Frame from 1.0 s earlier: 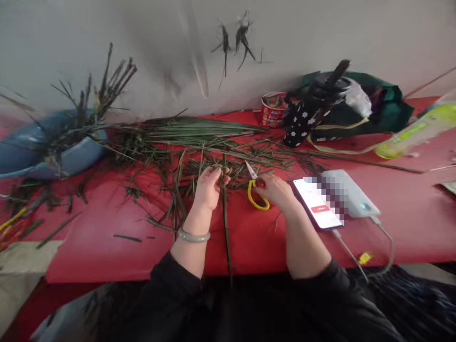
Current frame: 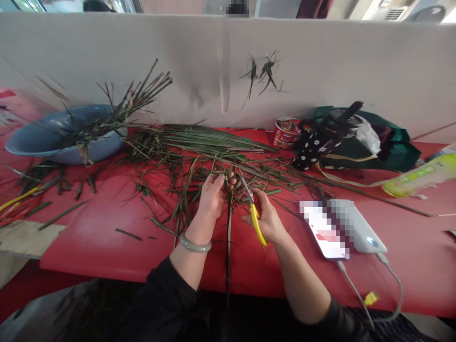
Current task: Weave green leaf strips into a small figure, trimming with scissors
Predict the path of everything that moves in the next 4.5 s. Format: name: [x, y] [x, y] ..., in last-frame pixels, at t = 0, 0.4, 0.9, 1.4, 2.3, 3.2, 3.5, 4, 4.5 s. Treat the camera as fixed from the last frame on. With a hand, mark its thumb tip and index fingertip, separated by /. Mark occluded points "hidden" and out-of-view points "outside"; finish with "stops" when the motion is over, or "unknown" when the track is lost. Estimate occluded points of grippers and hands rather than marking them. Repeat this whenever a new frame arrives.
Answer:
scissors with yellow and red handles: [252, 206] [247, 208] [245, 208] [243, 208] [254, 204] [241, 204] stops
right hand: [243, 215]/[248, 192] [242, 214]/[245, 191] [239, 213]/[241, 194] [235, 213]/[237, 198] [249, 211]/[241, 199] [238, 209]/[244, 191] [238, 208]/[244, 191] [238, 209]/[242, 192] [238, 209]/[241, 194]

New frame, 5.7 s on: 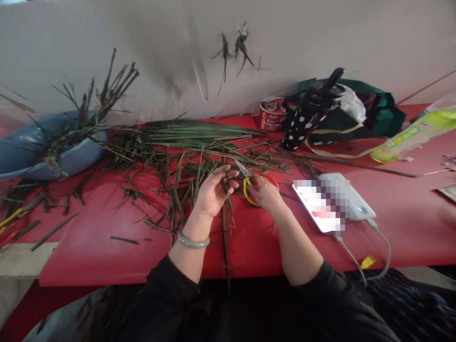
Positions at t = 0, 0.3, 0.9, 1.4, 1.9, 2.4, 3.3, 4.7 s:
scissors with yellow and red handles: [252, 183] [246, 193] stops
small woven green leaf figure: [226, 181] [226, 184] [238, 191] [243, 183] stops
left hand: [222, 173]/[229, 167] [219, 171]/[231, 170] [237, 179]/[252, 176] [242, 184]/[243, 179] stops
right hand: [250, 185]/[252, 176] [244, 190]/[245, 187] [247, 188]/[244, 190] [249, 179]/[249, 185] [248, 182]/[246, 182] [247, 182]/[247, 183] [247, 183]/[247, 183] [252, 178]/[250, 178]

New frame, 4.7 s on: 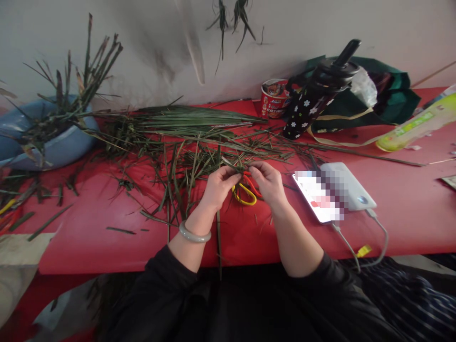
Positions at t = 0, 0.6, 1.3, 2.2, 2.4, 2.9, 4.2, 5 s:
small woven green leaf figure: [241, 171] [223, 164] [214, 164] [219, 166] [220, 166] [220, 166] [242, 171] [242, 170]
left hand: [242, 175]/[240, 173] [224, 165]/[221, 162] [210, 159]/[209, 156] [220, 163]/[217, 160] [220, 163]/[217, 161] [218, 162]/[216, 160] [244, 177]/[242, 174] [243, 176]/[241, 172]
right hand: [251, 168]/[248, 168] [234, 178]/[232, 183] [229, 184]/[227, 181] [227, 194]/[232, 200] [228, 196]/[232, 202] [233, 193]/[227, 192] [248, 173]/[244, 173] [248, 173]/[243, 172]

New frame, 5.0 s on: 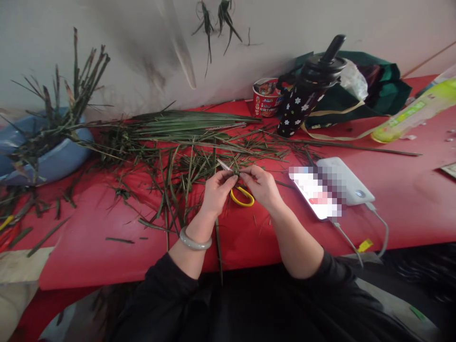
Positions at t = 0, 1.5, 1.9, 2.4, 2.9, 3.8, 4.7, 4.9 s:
scissors with yellow and red handles: [239, 186] [238, 183] [225, 197] [228, 194] [230, 194] [239, 170] [243, 184] [243, 186]
small woven green leaf figure: [237, 172] [201, 164] [195, 161] [194, 160] [197, 162] [207, 164] [220, 172] [222, 173]
left hand: [238, 178]/[235, 174] [204, 164]/[202, 157] [201, 164]/[197, 155] [203, 164]/[198, 155] [205, 166]/[202, 157] [206, 166]/[205, 163] [219, 170]/[217, 167] [220, 170]/[218, 166]
right hand: [242, 174]/[238, 173] [236, 192]/[225, 176] [230, 197]/[213, 198] [234, 193]/[215, 196] [235, 189]/[215, 196] [239, 178]/[243, 161] [239, 182]/[243, 174] [238, 182]/[243, 178]

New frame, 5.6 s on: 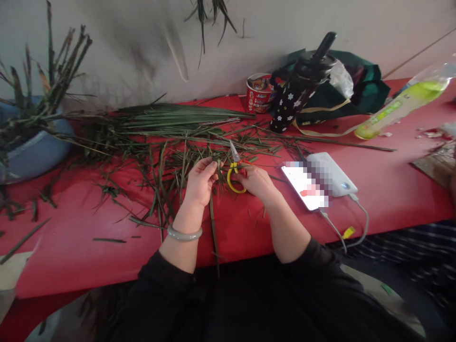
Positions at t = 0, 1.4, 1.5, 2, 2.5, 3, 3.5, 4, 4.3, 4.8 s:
small woven green leaf figure: [217, 166] [222, 167] [222, 167] [228, 166] [229, 168] [224, 166] [223, 165] [224, 164] [223, 163] [222, 170]
left hand: [218, 163]/[215, 160] [220, 164]/[218, 159] [220, 164]/[219, 160] [231, 171]/[228, 167] [230, 171]/[229, 168] [227, 171]/[224, 164] [226, 170]/[225, 163] [227, 169]/[226, 163] [224, 167]/[223, 163] [222, 166]/[221, 161]
right hand: [236, 174]/[239, 167] [229, 175]/[221, 174] [229, 172]/[223, 174] [234, 170]/[230, 173] [235, 169]/[233, 174] [225, 175]/[223, 170] [225, 177]/[222, 176] [231, 172]/[228, 173] [229, 174]/[226, 176] [224, 179]/[222, 181]

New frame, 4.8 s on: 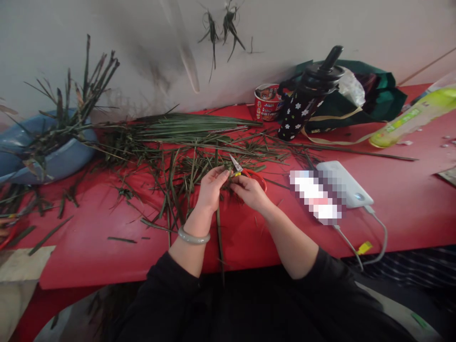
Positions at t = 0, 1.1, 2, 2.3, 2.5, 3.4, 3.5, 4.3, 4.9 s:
small woven green leaf figure: [229, 177] [238, 174] [238, 174] [221, 172] [217, 172] [231, 175] [231, 175] [234, 170] [187, 235]
left hand: [228, 173]/[228, 168] [238, 179]/[238, 171] [239, 177]/[237, 174] [220, 168]/[218, 166] [214, 166]/[212, 165] [232, 175]/[235, 172] [231, 174]/[235, 173] [233, 173]/[233, 169] [23, 156]/[125, 123]
right hand: [230, 186]/[228, 187] [245, 173]/[240, 172] [243, 174]/[240, 176] [246, 171]/[243, 170] [232, 181]/[231, 184] [230, 183]/[231, 189] [230, 184]/[233, 190] [236, 179]/[236, 183] [165, 247]/[170, 250]

